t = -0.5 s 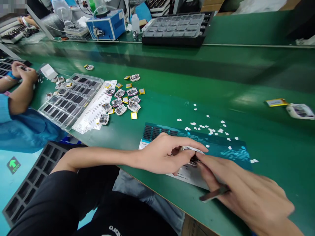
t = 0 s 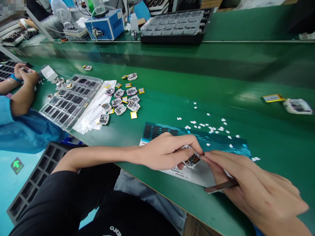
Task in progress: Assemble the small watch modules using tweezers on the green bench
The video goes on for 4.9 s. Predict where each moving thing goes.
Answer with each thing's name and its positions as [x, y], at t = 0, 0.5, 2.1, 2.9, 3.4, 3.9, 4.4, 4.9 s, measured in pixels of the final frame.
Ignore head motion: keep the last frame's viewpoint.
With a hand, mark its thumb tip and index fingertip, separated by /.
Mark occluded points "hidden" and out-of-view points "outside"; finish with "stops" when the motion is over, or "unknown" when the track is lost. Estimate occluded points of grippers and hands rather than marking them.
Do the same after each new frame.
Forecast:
metal tweezers: [224, 186] [211, 182] [232, 188] [221, 154] [222, 170] [230, 189] [220, 158] [249, 161]
white watch module with battery: [192, 158] [190, 159] [192, 161] [195, 160] [192, 159] [193, 158] [193, 162] [202, 160]
left hand: [195, 151]/[198, 157] [196, 152]/[195, 156] [198, 160]/[193, 154] [199, 160]/[191, 150] [200, 159]/[190, 149] [199, 156]/[191, 149] [198, 161]/[193, 155] [208, 165]/[204, 157]
right hand: [212, 158]/[213, 148] [212, 164]/[202, 151] [211, 167]/[191, 157] [202, 152]/[198, 157] [200, 157]/[196, 158] [215, 165]/[202, 153] [198, 152]/[199, 167] [221, 150]/[216, 166]

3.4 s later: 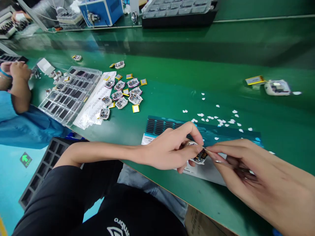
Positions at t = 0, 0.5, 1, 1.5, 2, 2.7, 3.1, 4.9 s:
metal tweezers: [235, 168] [242, 187] [233, 154] [269, 158] [239, 151] [240, 145] hidden hidden
white watch module with battery: [198, 154] [200, 154] [200, 158] [211, 156] [200, 145] [201, 145] [204, 155] [180, 118]
left hand: [209, 155]/[198, 145] [207, 152]/[199, 145] [207, 158]/[201, 151] [219, 162]/[214, 153] [207, 146]/[203, 145] [209, 147]/[205, 144] [205, 168]/[218, 154] [175, 122]/[178, 119]
right hand: [209, 153]/[205, 154] [226, 161]/[212, 149] [208, 149]/[206, 163] [235, 146]/[227, 162] [228, 150]/[218, 170] [232, 142]/[217, 157] unknown

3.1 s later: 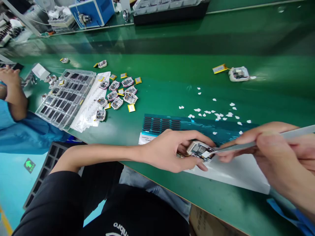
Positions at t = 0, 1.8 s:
white watch module with battery: [201, 151] [175, 115]
left hand: [202, 164]/[216, 149] [170, 119]/[173, 116]

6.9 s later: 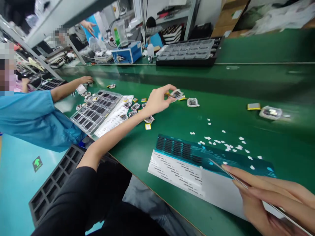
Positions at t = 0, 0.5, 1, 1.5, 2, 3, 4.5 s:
metal tweezers: hidden [250, 203] [273, 184] [239, 190] [234, 190] [241, 187] hidden
white watch module with battery: [177, 94] [158, 94] stops
white watch module with battery: [192, 102] [199, 116] [211, 137] [207, 160] [207, 162] [208, 168] [205, 164]

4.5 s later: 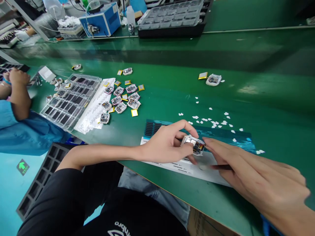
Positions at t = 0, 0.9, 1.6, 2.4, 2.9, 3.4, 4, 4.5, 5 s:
metal tweezers: hidden [224, 156] hidden [220, 156] [247, 150] [246, 153] [242, 150] [246, 152] [241, 148]
white watch module with battery: [194, 146] [192, 155] [196, 147] [194, 148] [197, 150] [200, 158] [199, 158] [199, 157] [186, 110]
left hand: [195, 150]/[195, 139] [198, 157]/[195, 151] [204, 149]/[200, 147] [198, 150]/[199, 147] [196, 150]/[206, 149] [191, 167]/[214, 152] [190, 165]/[212, 151] [201, 162]/[211, 150] [185, 110]/[191, 106]

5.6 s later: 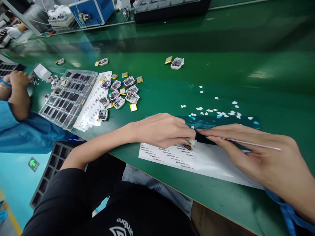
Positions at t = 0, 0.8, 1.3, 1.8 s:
metal tweezers: [239, 141] [271, 131] [256, 146] [243, 161]
white watch module with battery: [188, 144] [189, 144] [163, 88] [190, 107]
left hand: [192, 145]/[186, 145] [194, 146]/[189, 147] [161, 91]/[165, 88] [193, 112]/[177, 107]
right hand: [212, 136]/[200, 136] [231, 129]/[216, 125] unknown

